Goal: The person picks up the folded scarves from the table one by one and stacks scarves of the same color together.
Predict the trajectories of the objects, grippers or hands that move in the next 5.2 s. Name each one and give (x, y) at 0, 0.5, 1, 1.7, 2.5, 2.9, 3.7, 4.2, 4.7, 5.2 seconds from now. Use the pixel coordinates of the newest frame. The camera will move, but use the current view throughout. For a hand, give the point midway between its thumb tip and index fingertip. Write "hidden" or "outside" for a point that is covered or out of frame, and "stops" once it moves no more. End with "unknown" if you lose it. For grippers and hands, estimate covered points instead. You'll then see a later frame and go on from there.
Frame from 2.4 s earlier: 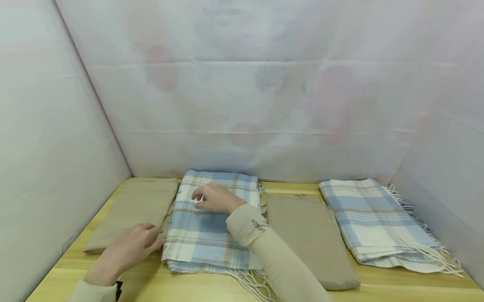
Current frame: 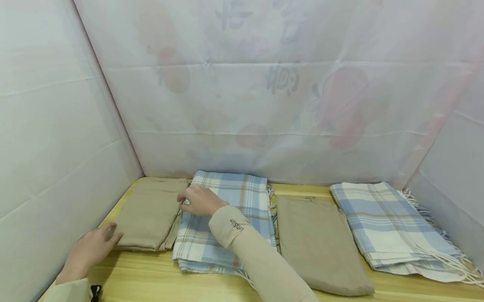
folded beige scarf: (147, 213) (147, 213) (149, 214) (160, 211) (148, 227) (148, 222) (138, 219) (136, 217) (135, 214) (134, 208)
right hand: (184, 206) (179, 206) (171, 210) (162, 220) (172, 201) (178, 190) (173, 184) (174, 184) (174, 179) (177, 173)

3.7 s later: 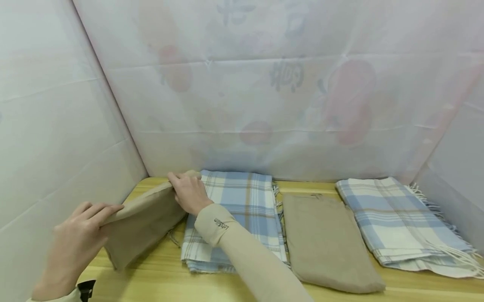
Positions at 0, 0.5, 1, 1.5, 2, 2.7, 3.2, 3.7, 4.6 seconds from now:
folded beige scarf: (145, 221) (143, 218) (143, 215) (141, 209) (150, 205) (158, 200) (165, 196) (175, 192) (186, 191)
left hand: (115, 218) (111, 219) (102, 217) (98, 210) (108, 207) (112, 202) (119, 198) (131, 191) (142, 186)
right hand: (178, 183) (179, 183) (179, 179) (182, 173) (189, 171) (195, 166) (202, 163) (211, 161) (221, 159)

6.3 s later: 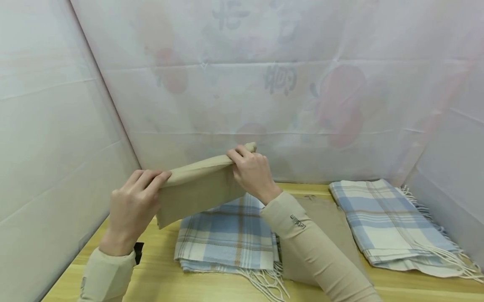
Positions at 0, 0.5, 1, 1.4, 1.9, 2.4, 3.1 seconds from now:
folded beige scarf: (203, 186) (210, 186) (218, 187) (221, 189) (227, 187) (236, 187) (246, 190)
left hand: (164, 180) (173, 178) (179, 178) (185, 180) (190, 183) (202, 188) (219, 193)
right hand: (240, 159) (247, 158) (255, 159) (257, 159) (264, 158) (273, 155) (283, 156)

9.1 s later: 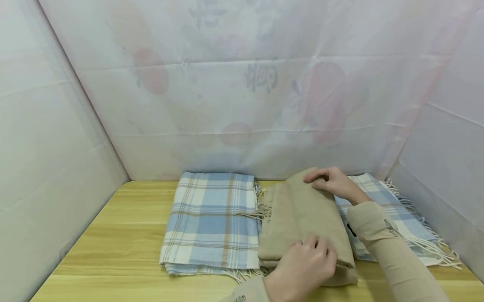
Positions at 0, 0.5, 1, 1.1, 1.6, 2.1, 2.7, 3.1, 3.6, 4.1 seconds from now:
folded beige scarf: (339, 276) (339, 276) (339, 276) (339, 276) (339, 276) (322, 282) (321, 278) (319, 266) (318, 259) (320, 257)
left hand: (336, 255) (344, 270) (337, 284) (334, 282) (328, 269) (322, 277) (329, 269) (324, 262) (322, 254) (321, 252)
right hand: (316, 183) (323, 194) (316, 208) (317, 212) (311, 223) (310, 221) (310, 219) (309, 213) (309, 208) (308, 206)

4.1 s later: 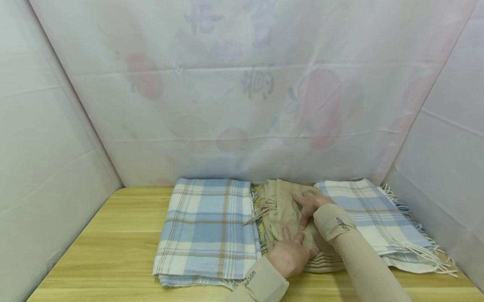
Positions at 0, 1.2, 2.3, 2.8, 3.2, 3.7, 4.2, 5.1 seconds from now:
folded beige scarf: (321, 269) (303, 269) stops
left hand: (320, 259) (320, 271) (286, 270) (275, 267) (264, 269) (254, 268) (248, 266) (243, 265)
right hand: (306, 212) (299, 204) (262, 190) (255, 191) (251, 193) (245, 194) (242, 196) (233, 199)

